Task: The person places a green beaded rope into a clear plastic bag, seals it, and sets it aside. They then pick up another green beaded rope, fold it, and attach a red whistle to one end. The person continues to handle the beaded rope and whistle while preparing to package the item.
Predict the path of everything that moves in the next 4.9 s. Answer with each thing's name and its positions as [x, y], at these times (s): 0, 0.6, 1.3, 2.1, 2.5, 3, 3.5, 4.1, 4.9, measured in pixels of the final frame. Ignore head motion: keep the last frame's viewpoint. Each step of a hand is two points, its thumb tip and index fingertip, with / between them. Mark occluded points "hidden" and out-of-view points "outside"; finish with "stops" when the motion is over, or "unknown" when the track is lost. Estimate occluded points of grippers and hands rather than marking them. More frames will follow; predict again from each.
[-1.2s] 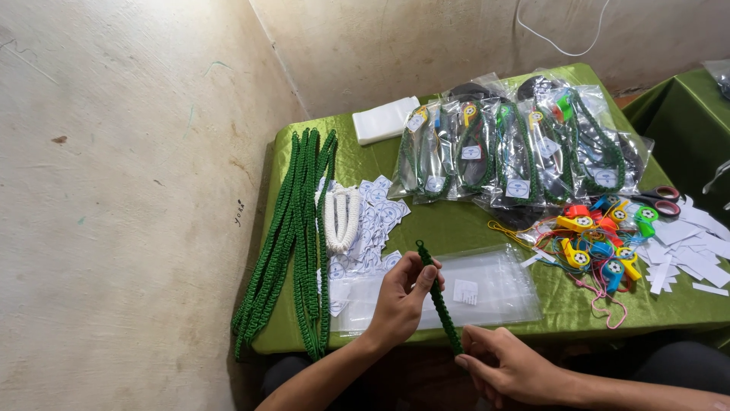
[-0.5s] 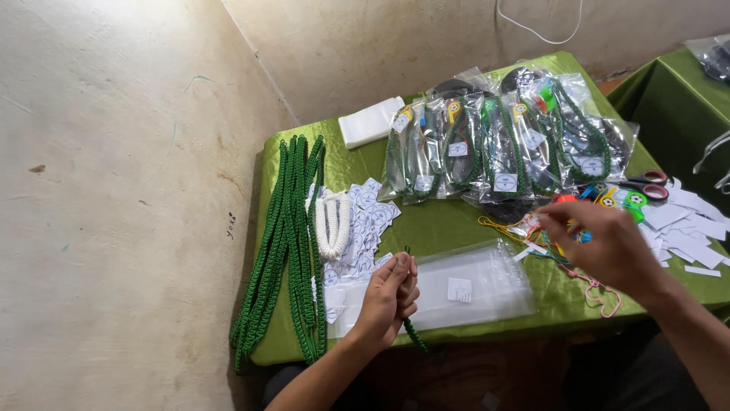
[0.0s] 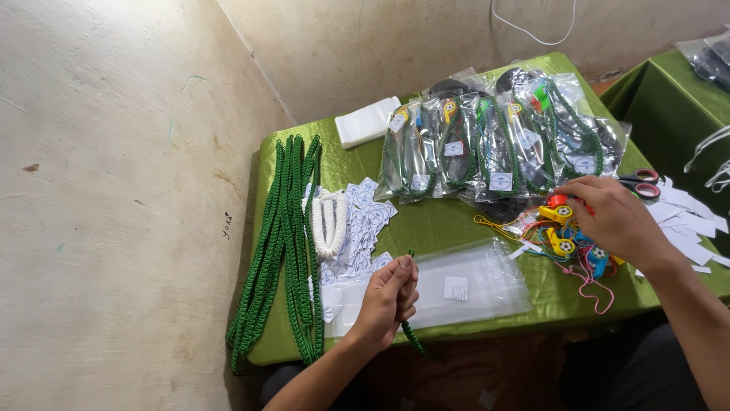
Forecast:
red whistle with red string: [558, 201] [552, 200] [538, 225] [481, 258] [458, 278] [457, 274] [453, 274] [443, 279] [410, 256]
yellow whistle with yellow string: [557, 213] [557, 213] [557, 213] [557, 213] [557, 213] [557, 213] [557, 213] [557, 213] [506, 245]
left hand: [408, 258]/[413, 281] [409, 260]/[407, 286] [411, 261]/[409, 288] [437, 289]/[407, 288] [446, 294]/[415, 292] [445, 291]/[411, 291] [444, 288]/[411, 290] [443, 290]/[419, 290] [412, 267]/[397, 276]
right hand: [571, 202]/[557, 192] [559, 211]/[558, 192] [539, 233]/[531, 215] [484, 273]/[482, 249] [465, 294]/[459, 265] [466, 288]/[464, 262] [464, 289]/[464, 259] [453, 300]/[440, 270] [492, 260]/[492, 248]

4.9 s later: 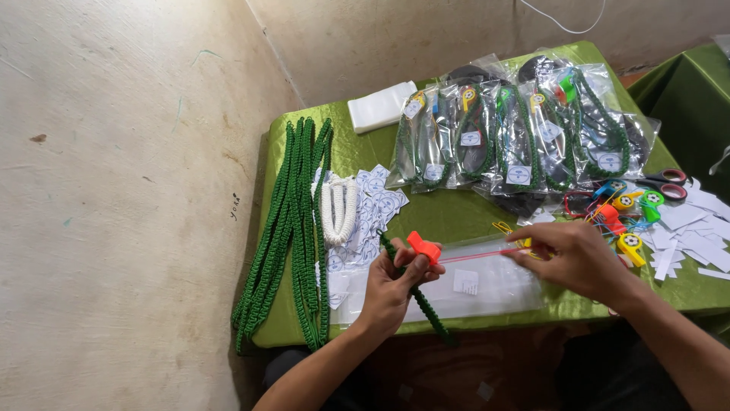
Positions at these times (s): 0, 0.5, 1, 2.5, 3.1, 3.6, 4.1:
green braided rope: [416, 292] [397, 281] [379, 279] [376, 277] stops
red whistle with red string: [424, 248] [390, 233] [357, 221] [348, 215] [342, 212] stops
yellow whistle with yellow string: [527, 242] [627, 202] [619, 208] [560, 203] [550, 202] [525, 206] [528, 209]
left hand: [425, 260]/[408, 268] [391, 244]/[375, 256] [361, 234]/[347, 249] [351, 224]/[338, 243] stops
right hand: [508, 257]/[508, 244] [594, 199]/[588, 180] [589, 220]/[579, 205] [500, 226]/[495, 218] [569, 192]/[564, 178] [656, 150]/[650, 144] outside

